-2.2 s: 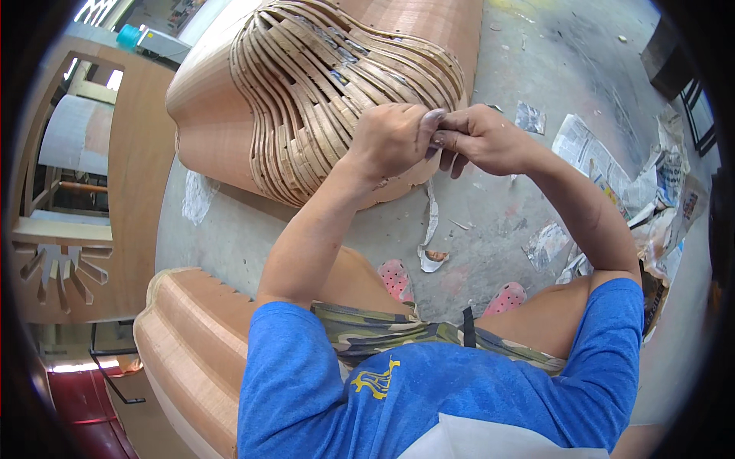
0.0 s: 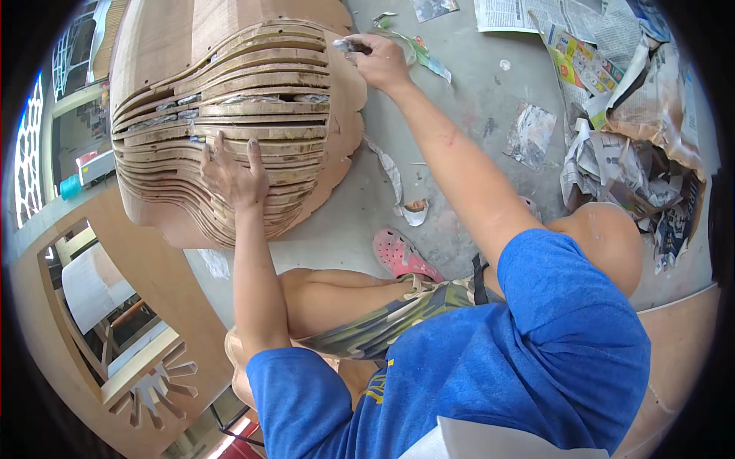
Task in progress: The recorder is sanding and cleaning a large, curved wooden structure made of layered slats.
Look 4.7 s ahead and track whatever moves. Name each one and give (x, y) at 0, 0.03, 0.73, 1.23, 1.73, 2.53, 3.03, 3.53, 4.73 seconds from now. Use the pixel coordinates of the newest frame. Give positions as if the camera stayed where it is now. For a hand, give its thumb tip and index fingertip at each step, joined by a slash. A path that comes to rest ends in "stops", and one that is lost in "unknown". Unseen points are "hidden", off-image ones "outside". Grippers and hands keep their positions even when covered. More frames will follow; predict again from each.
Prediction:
small crumpled newspaper wad: (345, 46) (342, 42) (305, 31) (303, 29) (306, 34) (301, 35) (302, 37) (314, 43) (291, 25)
right hand: (350, 58)/(348, 46) (347, 54)/(342, 44) (326, 49)/(318, 43) (326, 50)/(318, 48) (326, 48)/(319, 42) (323, 45)/(316, 39) (322, 45)/(312, 44) (330, 48)/(326, 40) (322, 36)/(311, 25)

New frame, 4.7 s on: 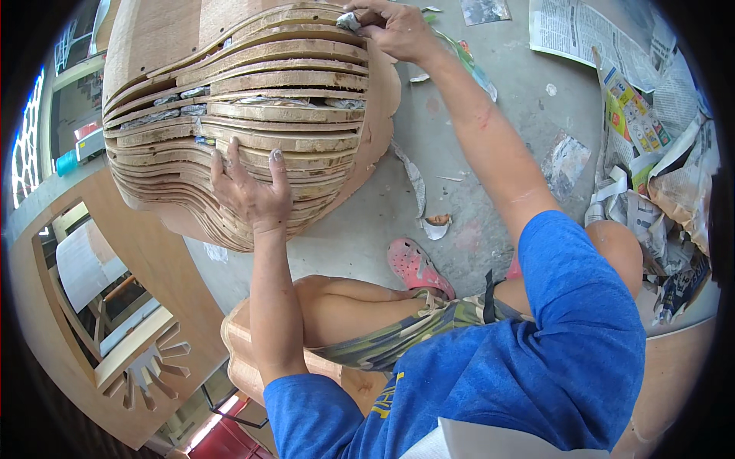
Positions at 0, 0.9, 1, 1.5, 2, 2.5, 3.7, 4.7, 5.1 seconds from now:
small crumpled newspaper wad: (347, 21) (336, 35) (339, 37) (364, 24) (349, 28) (382, 13) stops
flat metal scraper blade: (486, 10) (486, 10) (486, 10) (486, 10) (486, 10) (486, 10) (411, 3) (402, 11) (402, 20)
right hand: (360, 26)/(349, 12) (350, 20)/(352, 16) (354, 27)/(353, 22) (352, 28)/(348, 19) (362, 19)/(359, 16) (464, 16)/(485, 2) (408, 24)/(386, 12) (401, 19)/(384, 15) (407, 27)/(392, 20)

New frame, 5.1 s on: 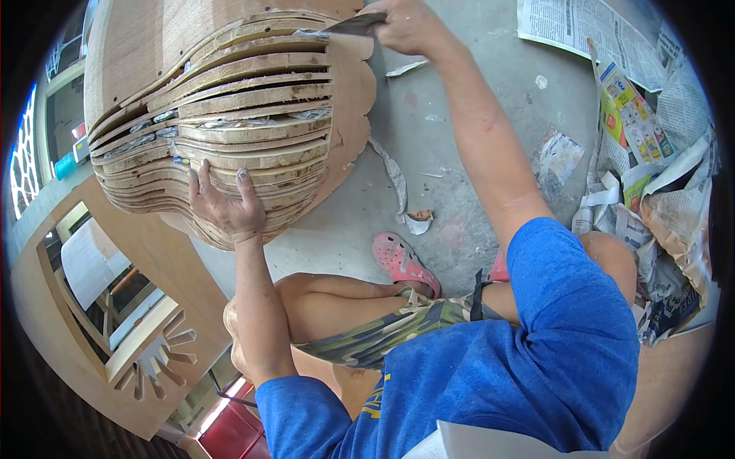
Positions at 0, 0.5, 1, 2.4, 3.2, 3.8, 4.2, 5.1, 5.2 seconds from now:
flat metal scraper blade: (355, 24) (357, 19) (360, 21) (334, 23) (424, 20) (476, 27) stops
white torn newspaper strip: (394, 173) (394, 173) (394, 173) (394, 173) (394, 173) (383, 219) (292, 311) (210, 274) (200, 254)
green and white newspaper strip: (408, 68) (408, 68) (408, 68) (408, 68) (408, 68) (355, 197) (323, 208) (198, 255) (191, 243)
left hand: (246, 168)/(206, 160) (245, 169)/(205, 161) (244, 170)/(204, 163) (244, 170)/(205, 163) (249, 155)/(207, 145) (252, 159)/(205, 146) (337, 224)/(335, 155) (156, 208)/(178, 193) (158, 197)/(167, 179)
right hand: (376, 22)/(360, 16) (380, 22)/(373, 19) (377, 26)/(371, 24) (362, 22)/(340, 15) (456, 23)/(476, 8) (405, 182)/(411, 171) (323, 207)/(308, 188) (210, 277)/(187, 252) (215, 248)/(201, 217)

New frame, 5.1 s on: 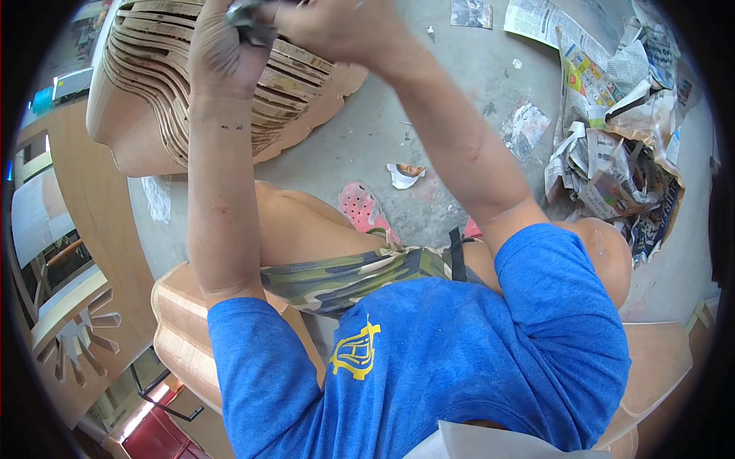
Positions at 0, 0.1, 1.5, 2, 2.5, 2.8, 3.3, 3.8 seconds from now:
white torn newspaper strip: (250, 23) (238, 23) (190, 32) (213, 58) (197, 55) (186, 47) (239, 6) outside
green and white newspaper strip: (243, 14) (235, 13) (172, 12) (193, 40) (188, 46) (164, 29) outside outside
left hand: outside outside (179, 7)/(209, 24) (216, 22)/(261, 29) (170, 29)/(209, 41) (184, 22)/(228, 21) (257, 26)/(280, 12) (264, 9)/outside
right hand: (264, 7)/outside (256, 26)/(259, 2) (259, 86)/(234, 71) (271, 78)/(257, 76) (243, 73)/(234, 47) (242, 76)/(229, 54) (297, 15)/(293, 5) (292, 3)/outside

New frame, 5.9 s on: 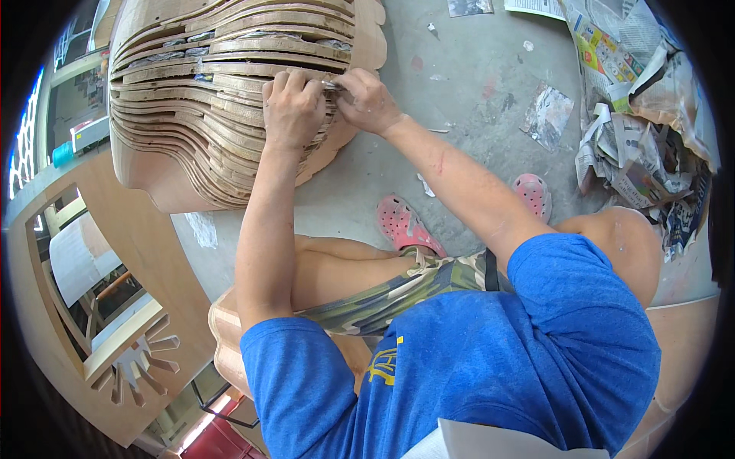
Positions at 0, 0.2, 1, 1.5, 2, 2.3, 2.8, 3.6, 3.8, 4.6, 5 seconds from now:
flat metal scraper blade: (470, 6) (470, 6) (470, 6) (470, 6) (470, 6) (470, 6) (470, 6) (372, 69) (368, 79) (362, 76) (357, 87)
left hand: (318, 91)/(321, 87) (324, 93)/(328, 87) (320, 88)/(326, 82) (324, 90)/(324, 79) (337, 85)/(315, 46) (352, 87)/(321, 35) (338, 88)/(324, 39) (325, 80)/(309, 29) (319, 78)/(299, 26) unknown
right hand: (343, 90)/(339, 85) (346, 91)/(344, 86) (341, 91)/(337, 87) (346, 90)/(341, 82) (348, 86)/(347, 80) (420, 22)/(422, 19) (422, 20)/(434, 12) (388, 71)/(372, 59) (388, 80)/(366, 71) (386, 77)/(359, 69) (382, 85)/(353, 77)

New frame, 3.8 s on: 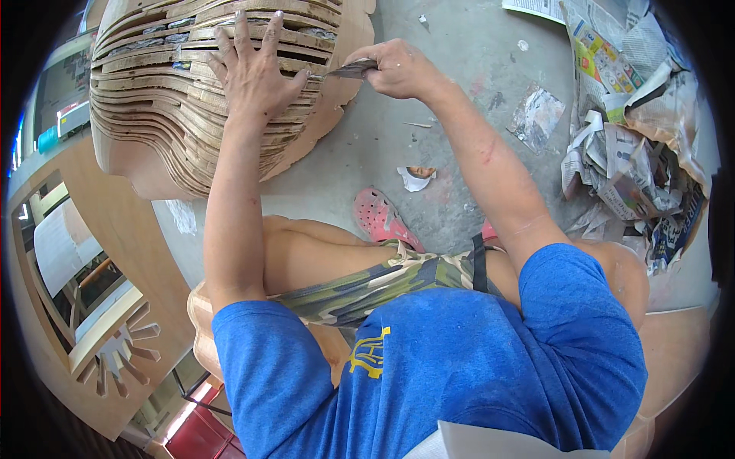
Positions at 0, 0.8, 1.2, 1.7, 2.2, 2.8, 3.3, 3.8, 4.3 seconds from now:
flat metal scraper blade: (351, 70) (345, 67) (339, 78) (339, 73) (340, 72) (332, 71) (330, 71) (342, 71) (338, 70)
right hand: (373, 71)/(351, 61) (372, 68)/(344, 59) (367, 76)/(338, 67) (365, 74)/(337, 65) (364, 74)/(340, 64) (358, 71)/(331, 60) (355, 74)/(329, 60) (365, 71)/(339, 59) (365, 71)/(337, 60)

